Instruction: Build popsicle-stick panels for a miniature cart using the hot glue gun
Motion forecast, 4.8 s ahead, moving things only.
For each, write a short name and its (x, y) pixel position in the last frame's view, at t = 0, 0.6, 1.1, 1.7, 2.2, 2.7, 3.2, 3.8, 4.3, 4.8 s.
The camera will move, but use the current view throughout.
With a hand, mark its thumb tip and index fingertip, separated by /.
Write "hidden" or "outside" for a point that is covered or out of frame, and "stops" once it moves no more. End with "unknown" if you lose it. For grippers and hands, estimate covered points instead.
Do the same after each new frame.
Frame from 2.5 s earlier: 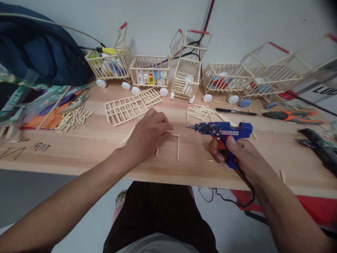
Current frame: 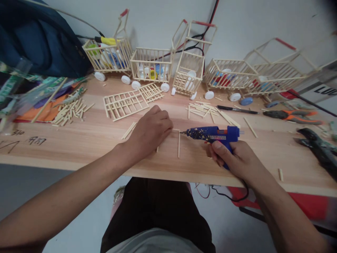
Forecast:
blue hot glue gun: (217, 136) (217, 136) (218, 136) (225, 136) (257, 134) (281, 125) (269, 137) (271, 141) stops
right hand: (211, 142)/(216, 160) (211, 143)/(217, 160) (211, 143)/(218, 160) (221, 142)/(216, 157) (253, 147)/(227, 146) (266, 136)/(282, 124) (263, 145)/(274, 137) (183, 161)/(178, 146) stops

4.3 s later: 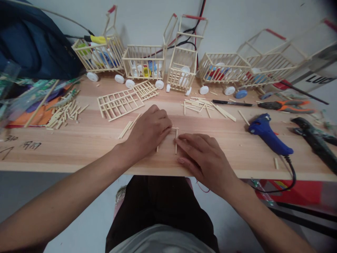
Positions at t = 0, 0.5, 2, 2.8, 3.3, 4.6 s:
left hand: (171, 127)/(168, 131) (171, 128)/(168, 132) (170, 127)/(168, 133) (153, 110)/(159, 111) (165, 126)/(165, 131) (168, 127)/(166, 134)
right hand: (180, 159)/(175, 142) (180, 159)/(177, 142) (180, 160)/(177, 142) (180, 148)/(178, 129) (176, 151)/(174, 131) (175, 151)/(174, 131)

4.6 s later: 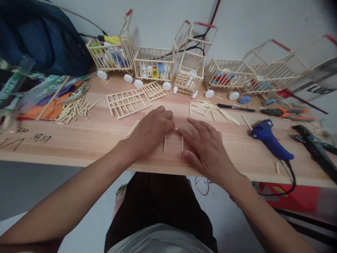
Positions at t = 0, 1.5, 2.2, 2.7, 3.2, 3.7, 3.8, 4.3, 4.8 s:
short wooden stick: hidden hidden (158, 126) (158, 126) (161, 123) (179, 150) (180, 150) (174, 150) (174, 154)
left hand: (176, 127)/(172, 134) (173, 128)/(172, 133) (162, 157)/(168, 151) (155, 140)/(159, 137) (154, 121)/(154, 127) (172, 147)/(170, 151) (175, 148)/(173, 151) (159, 148)/(161, 151) (163, 149)/(164, 152)
right hand: (182, 151)/(180, 131) (190, 154)/(186, 137) (182, 155)/(177, 133) (197, 147)/(189, 126) (209, 141)/(195, 130) (195, 153)/(190, 145) (190, 155)/(187, 149) (188, 152)/(187, 153) (185, 153)/(186, 154)

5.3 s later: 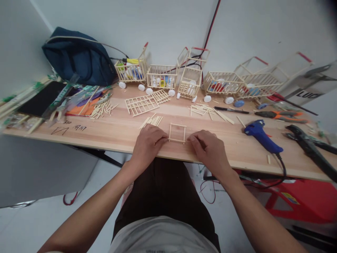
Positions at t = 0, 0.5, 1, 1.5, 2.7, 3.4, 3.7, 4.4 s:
left hand: (168, 138)/(169, 140) (169, 138)/(169, 140) (170, 141)/(172, 136) (170, 142)/(173, 137) (166, 136)/(168, 138) (160, 131)/(163, 132) stops
right hand: (192, 138)/(191, 143) (188, 142)/(187, 140) (184, 146)/(182, 139) (184, 146)/(182, 142) (198, 135)/(193, 137) (209, 128)/(201, 136) (211, 127)/(202, 135) (213, 125)/(203, 135)

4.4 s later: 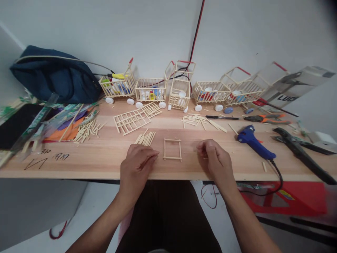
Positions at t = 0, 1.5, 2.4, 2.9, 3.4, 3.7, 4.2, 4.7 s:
left hand: (155, 155)/(160, 156) (167, 164)/(169, 155) (167, 161)/(168, 155) (167, 161)/(168, 155) (166, 162)/(168, 155) (166, 161)/(168, 155) (164, 157)/(166, 153) (155, 145)/(161, 144)
right hand: (208, 142)/(199, 151) (187, 159)/(178, 153) (185, 161)/(178, 155) (187, 160)/(178, 154) (186, 160)/(177, 154) (188, 160)/(178, 155) (205, 151)/(187, 153) (239, 138)/(242, 133)

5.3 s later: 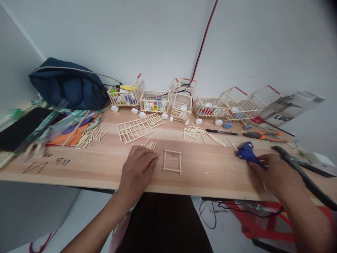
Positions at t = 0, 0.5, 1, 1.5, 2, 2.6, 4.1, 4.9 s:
blue hot glue gun: (250, 154) (251, 155) (252, 159) (254, 166) (228, 165) (220, 171) (216, 179) (217, 177)
left hand: (156, 157)/(161, 157) (152, 155)/(156, 155) (153, 157)/(158, 157) (171, 171)/(174, 168) (177, 174)/(177, 173) (174, 173)/(176, 173) (178, 172)/(179, 172) (177, 173)/(177, 173)

